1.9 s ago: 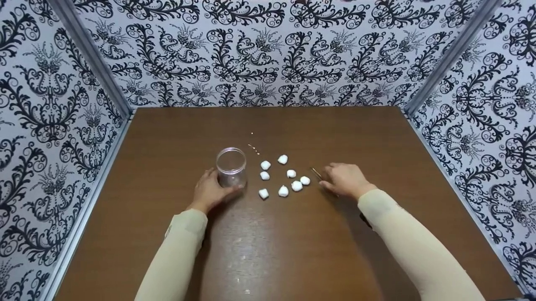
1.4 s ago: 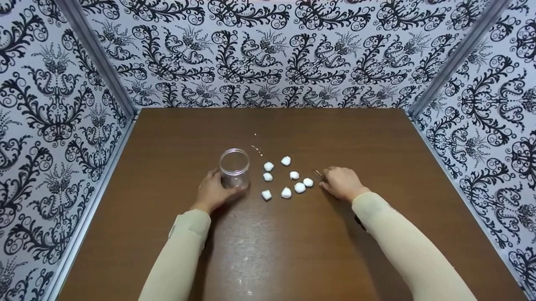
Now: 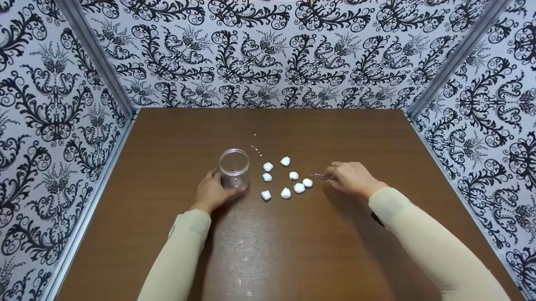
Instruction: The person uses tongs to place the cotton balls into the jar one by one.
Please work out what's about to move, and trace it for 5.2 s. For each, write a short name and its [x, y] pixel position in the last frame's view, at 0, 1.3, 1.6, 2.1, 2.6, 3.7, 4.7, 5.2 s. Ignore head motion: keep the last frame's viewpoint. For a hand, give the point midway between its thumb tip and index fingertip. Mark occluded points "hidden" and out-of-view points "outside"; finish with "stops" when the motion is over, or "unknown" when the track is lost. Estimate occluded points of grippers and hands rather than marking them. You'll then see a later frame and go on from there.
metal tongs: [325, 176] [320, 181] [321, 179] [315, 164] [271, 148] [253, 159] [299, 169] [315, 182]
white cotton ball: [307, 182] [307, 182] [308, 180] [302, 166] [257, 150] [240, 162] [245, 179] [245, 179]
right hand: [329, 182] [328, 186] [329, 183] [323, 169] [280, 152] [262, 161] [307, 173] [323, 188]

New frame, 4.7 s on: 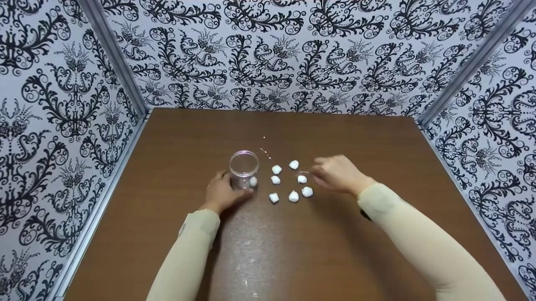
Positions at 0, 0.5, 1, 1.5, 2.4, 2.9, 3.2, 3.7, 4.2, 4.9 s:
metal tongs: [308, 173] [324, 187] [324, 189] [321, 190] [320, 190] [320, 190] [322, 187] [320, 180] [297, 159] [262, 157]
white cotton ball: [307, 191] [307, 191] [307, 191] [307, 191] [307, 192] [308, 192] [309, 190] [306, 183] [284, 162] [249, 161]
right hand: [316, 177] [332, 192] [332, 194] [330, 195] [330, 196] [330, 195] [332, 193] [330, 184] [306, 163] [274, 160]

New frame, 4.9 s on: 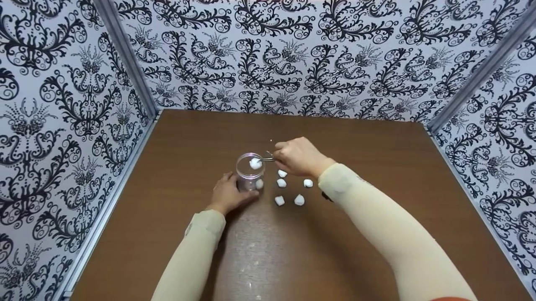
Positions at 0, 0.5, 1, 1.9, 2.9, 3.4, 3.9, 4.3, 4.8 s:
metal tongs: [269, 160] [271, 162] [305, 175] [313, 200] [314, 200] [321, 194] [323, 186] [320, 177] [289, 158]
white cotton ball: [255, 163] [249, 176] stops
white cotton ball: [299, 200] [299, 200] [299, 200] [299, 200] [300, 200] [308, 193] [310, 187] [306, 177] [275, 158]
right hand: [280, 163] [280, 164] [311, 179] [324, 205] [322, 204] [330, 198] [332, 191] [328, 181] [299, 163]

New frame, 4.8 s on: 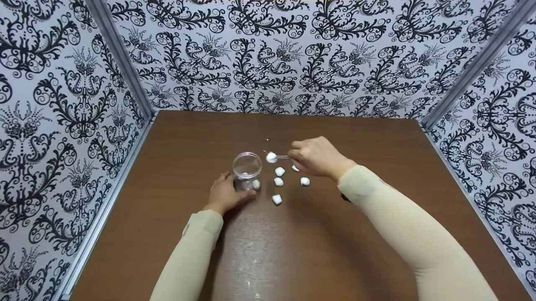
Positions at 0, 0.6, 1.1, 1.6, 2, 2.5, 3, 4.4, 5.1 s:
metal tongs: [285, 156] [265, 162] [268, 163] [293, 174] [303, 186] [301, 194] [292, 197] [293, 195] [310, 187]
white cotton ball: [271, 157] [252, 164] [246, 188] stops
white cotton ball: [277, 199] [277, 199] [277, 199] [277, 199] [277, 199] [277, 199] [277, 199] [280, 197] [296, 193]
right hand: [295, 161] [275, 164] [279, 164] [299, 177] [309, 190] [308, 199] [302, 200] [304, 198] [318, 191]

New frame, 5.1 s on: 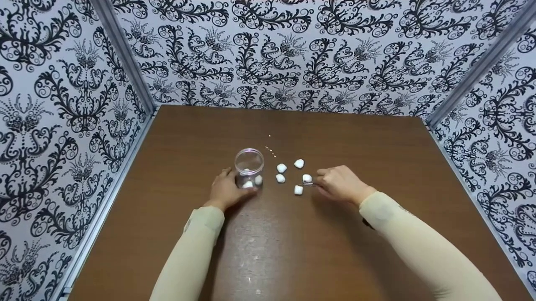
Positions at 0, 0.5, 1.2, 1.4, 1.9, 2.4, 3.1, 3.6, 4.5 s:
metal tongs: [312, 184] [312, 188] [310, 188] [310, 187] [314, 177] [293, 155] [266, 158] [269, 158] [302, 161]
white cotton ball: [298, 190] [298, 190] [299, 190] [298, 189] [300, 179] [280, 156] [254, 161] [257, 161] [247, 177]
right hand: [320, 188] [322, 193] [319, 193] [319, 192] [321, 181] [302, 159] [276, 161] [278, 161] [310, 165]

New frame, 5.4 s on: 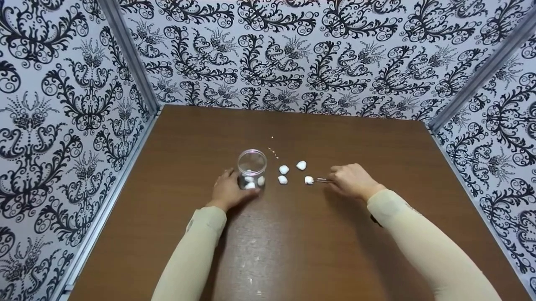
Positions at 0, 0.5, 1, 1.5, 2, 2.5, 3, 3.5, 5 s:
metal tongs: [324, 180] [322, 180] [321, 180] [322, 178] [321, 172] [297, 154] [270, 155] [270, 157] [307, 175]
white cotton ball: [309, 180] [309, 180] [308, 180] [309, 178] [308, 172] [284, 155] [257, 156] [257, 159] [256, 175]
right hand: [333, 185] [332, 185] [328, 186] [331, 183] [331, 177] [307, 158] [281, 157] [279, 159] [314, 179]

